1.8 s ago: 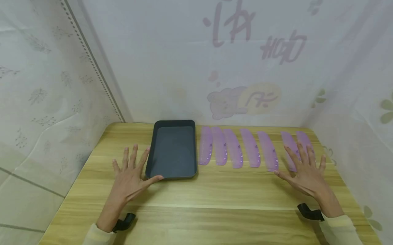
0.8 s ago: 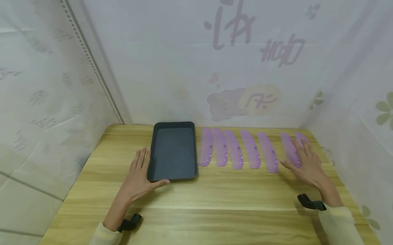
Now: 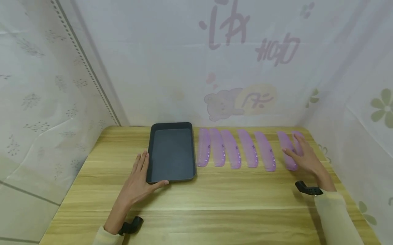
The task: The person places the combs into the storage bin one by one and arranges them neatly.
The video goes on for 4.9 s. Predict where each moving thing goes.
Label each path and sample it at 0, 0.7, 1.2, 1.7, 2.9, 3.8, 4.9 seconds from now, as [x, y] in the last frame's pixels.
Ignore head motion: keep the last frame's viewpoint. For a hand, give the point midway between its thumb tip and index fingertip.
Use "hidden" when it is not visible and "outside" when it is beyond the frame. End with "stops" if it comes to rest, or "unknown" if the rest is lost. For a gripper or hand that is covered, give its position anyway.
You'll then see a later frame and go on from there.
purple plastic comb: [302, 147] [302, 147] [302, 147] [301, 149] [303, 152] [294, 150] [276, 149]
right hand: [287, 141] [296, 140] [303, 145] [301, 150] [305, 147] [295, 146] [280, 144]

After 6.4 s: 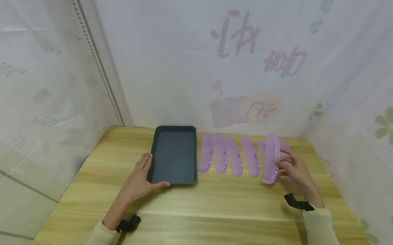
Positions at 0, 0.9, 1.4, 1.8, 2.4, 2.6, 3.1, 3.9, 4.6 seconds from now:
purple plastic comb: [271, 159] [267, 159] [261, 158] [257, 158] [253, 157] [251, 157] [247, 156] [241, 155] [232, 153]
right hand: [273, 155] [269, 154] [263, 154] [259, 154] [254, 152] [252, 152] [248, 151] [242, 150] [232, 149]

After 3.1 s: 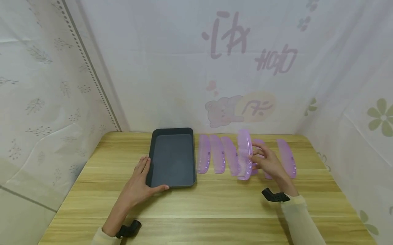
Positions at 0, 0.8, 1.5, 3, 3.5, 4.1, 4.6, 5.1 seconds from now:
purple plastic comb: [244, 155] [238, 154] [229, 153] [210, 152] [199, 151] [189, 152] [182, 151] [176, 150]
right hand: [245, 150] [239, 149] [229, 149] [209, 146] [199, 145] [188, 145] [181, 143] [175, 143]

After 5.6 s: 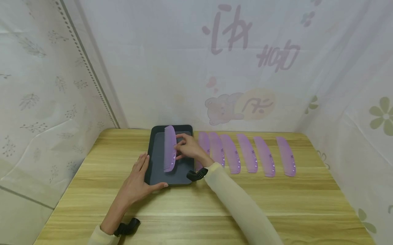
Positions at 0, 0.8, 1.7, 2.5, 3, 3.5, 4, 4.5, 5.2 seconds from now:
purple plastic comb: [170, 149] [162, 151] [158, 153] stops
right hand: [169, 142] [161, 145] [159, 144] [165, 145] [172, 146] [181, 145] [194, 144] [214, 139] [242, 136]

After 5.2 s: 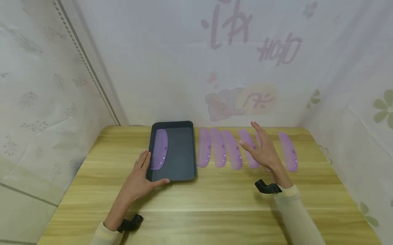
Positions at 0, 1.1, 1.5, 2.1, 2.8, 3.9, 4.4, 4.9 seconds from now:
right hand: [242, 132] [276, 133] unknown

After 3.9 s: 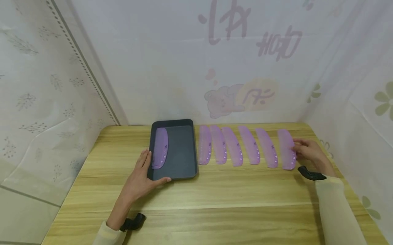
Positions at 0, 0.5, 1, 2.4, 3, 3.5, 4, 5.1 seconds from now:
purple plastic comb: [287, 150] [290, 148] [284, 146] [260, 142] [249, 144] [237, 145] [225, 145] [206, 148]
right hand: [288, 144] [291, 141] [287, 139] [263, 136] [251, 138] [239, 138] [227, 139] [208, 140]

